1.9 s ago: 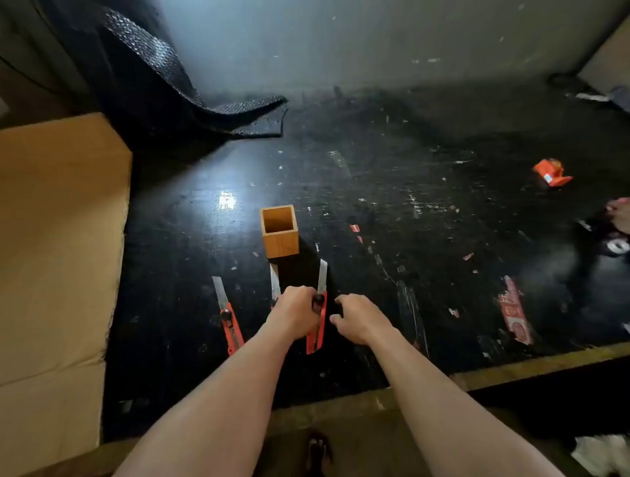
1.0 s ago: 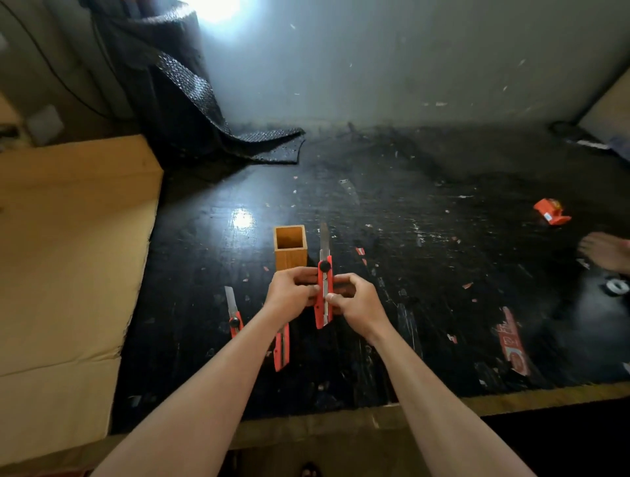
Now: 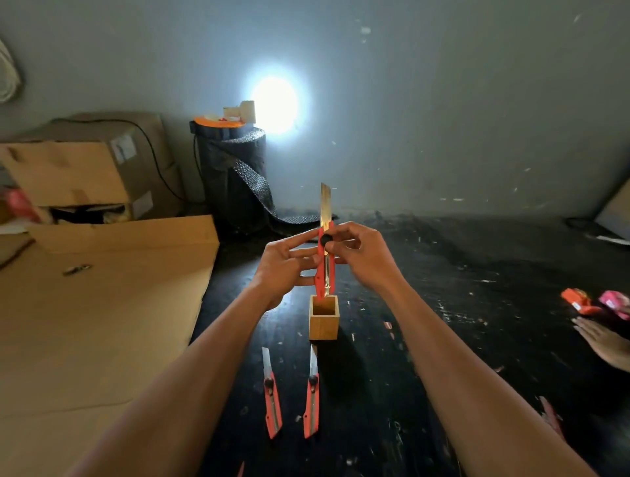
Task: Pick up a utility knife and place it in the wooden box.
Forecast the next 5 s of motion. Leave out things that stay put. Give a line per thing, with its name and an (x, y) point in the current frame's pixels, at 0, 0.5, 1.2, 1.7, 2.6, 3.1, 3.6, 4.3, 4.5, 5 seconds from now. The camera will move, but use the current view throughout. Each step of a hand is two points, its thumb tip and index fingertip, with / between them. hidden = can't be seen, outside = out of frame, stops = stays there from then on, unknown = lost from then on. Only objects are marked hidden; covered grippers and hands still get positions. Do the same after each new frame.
red utility knife: (326, 251) (320, 245) (325, 236) (322, 234) (329, 241) (330, 262) (333, 280) (330, 303) stops
left hand: (319, 261)/(322, 235) (313, 247)/(315, 222) (319, 235)/(319, 211) (316, 233)/(315, 209) (323, 244)/(323, 218) (324, 265)/(326, 238) (318, 282)/(314, 269) (325, 312)/(311, 290) (325, 313)/(311, 289) (320, 312)/(308, 294)
right hand: (328, 242)/(326, 233) (324, 262)/(322, 254) (326, 258)/(326, 244) (321, 259)/(321, 246) (328, 268)/(330, 256) (335, 247)/(344, 228) (336, 262)/(337, 248) (335, 287)/(330, 284) (336, 288)/(330, 285) (340, 293)/(342, 282)

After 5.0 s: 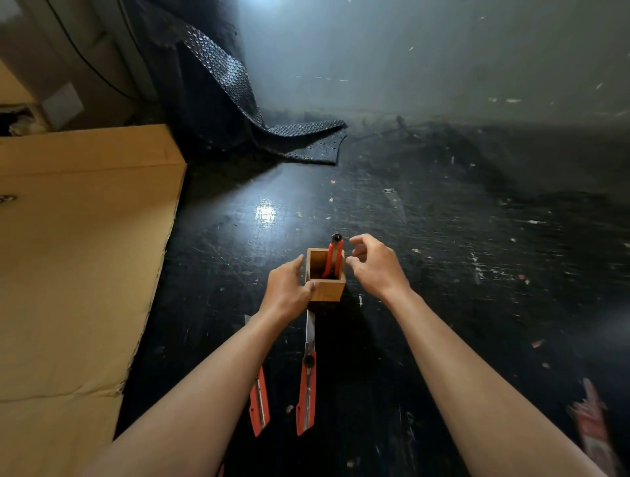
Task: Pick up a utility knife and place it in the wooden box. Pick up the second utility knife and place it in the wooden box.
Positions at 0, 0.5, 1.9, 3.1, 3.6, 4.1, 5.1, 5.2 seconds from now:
red utility knife: (307, 377) (307, 377) (348, 266) (356, 244) (355, 238) (353, 236) (339, 245) (338, 242)
left hand: (319, 283)/(303, 254) (303, 365)/(300, 343) (335, 302)/(347, 268) (345, 268)/(349, 218) (340, 262)/(344, 208) (343, 256)/(345, 204) (312, 263)/(318, 233) (309, 263)/(307, 237)
right hand: (349, 256)/(352, 239) (323, 355)/(324, 336) (359, 264)/(354, 232) (358, 312)/(357, 291) (351, 305)/(358, 278) (362, 299)/(347, 276) (341, 230)/(348, 210) (341, 226)/(347, 213)

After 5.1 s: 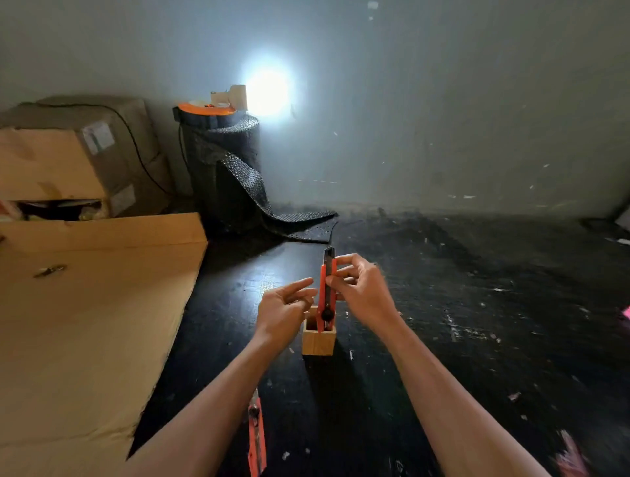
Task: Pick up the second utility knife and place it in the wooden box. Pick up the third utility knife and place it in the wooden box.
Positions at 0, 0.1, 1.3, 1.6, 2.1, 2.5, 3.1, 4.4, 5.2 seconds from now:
red utility knife: (327, 289) (327, 291) (313, 314) stops
red utility knife: (256, 433) (256, 433) (256, 433) (256, 433) (251, 422) (256, 411) (305, 321) (341, 285) (336, 276)
left hand: (308, 301)/(311, 280) (305, 305)/(304, 287) (307, 328)/(297, 310) (281, 364)/(277, 348) (248, 440)/(252, 424) (256, 430)/(259, 411) (297, 345)/(304, 318) (325, 307)/(333, 275) (325, 294)/(329, 262)
right hand: (327, 276)/(332, 263) (328, 275)/(332, 267) (314, 304)/(316, 298) (296, 341)/(297, 332) (257, 439)/(254, 438) (260, 434)/(260, 416) (313, 346)/(313, 326) (342, 306)/(336, 291) (338, 313)/(333, 291)

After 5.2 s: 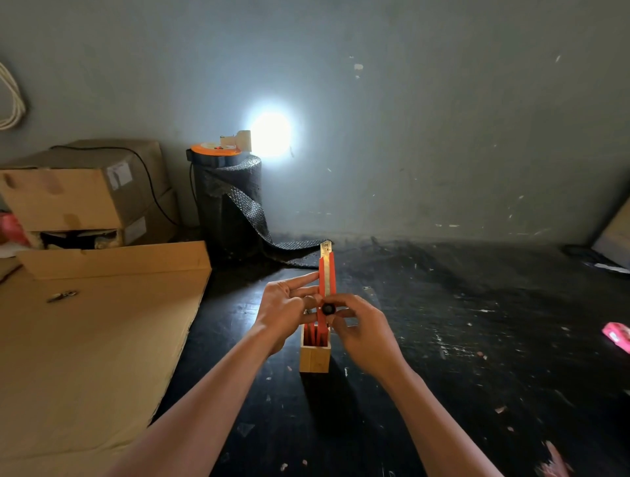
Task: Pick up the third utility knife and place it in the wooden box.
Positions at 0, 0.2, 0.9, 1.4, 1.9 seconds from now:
red utility knife: (327, 284) (328, 283) (326, 283) (321, 298) (326, 304)
left hand: (318, 302)/(321, 275) (321, 302)/(324, 275) (318, 299)/(319, 274) (315, 310)/(316, 288) (311, 327)/(301, 311)
right hand: (330, 318)/(325, 299) (326, 311)/(331, 296) (327, 312)/(326, 300) (322, 293)/(328, 272) (327, 300)/(329, 296)

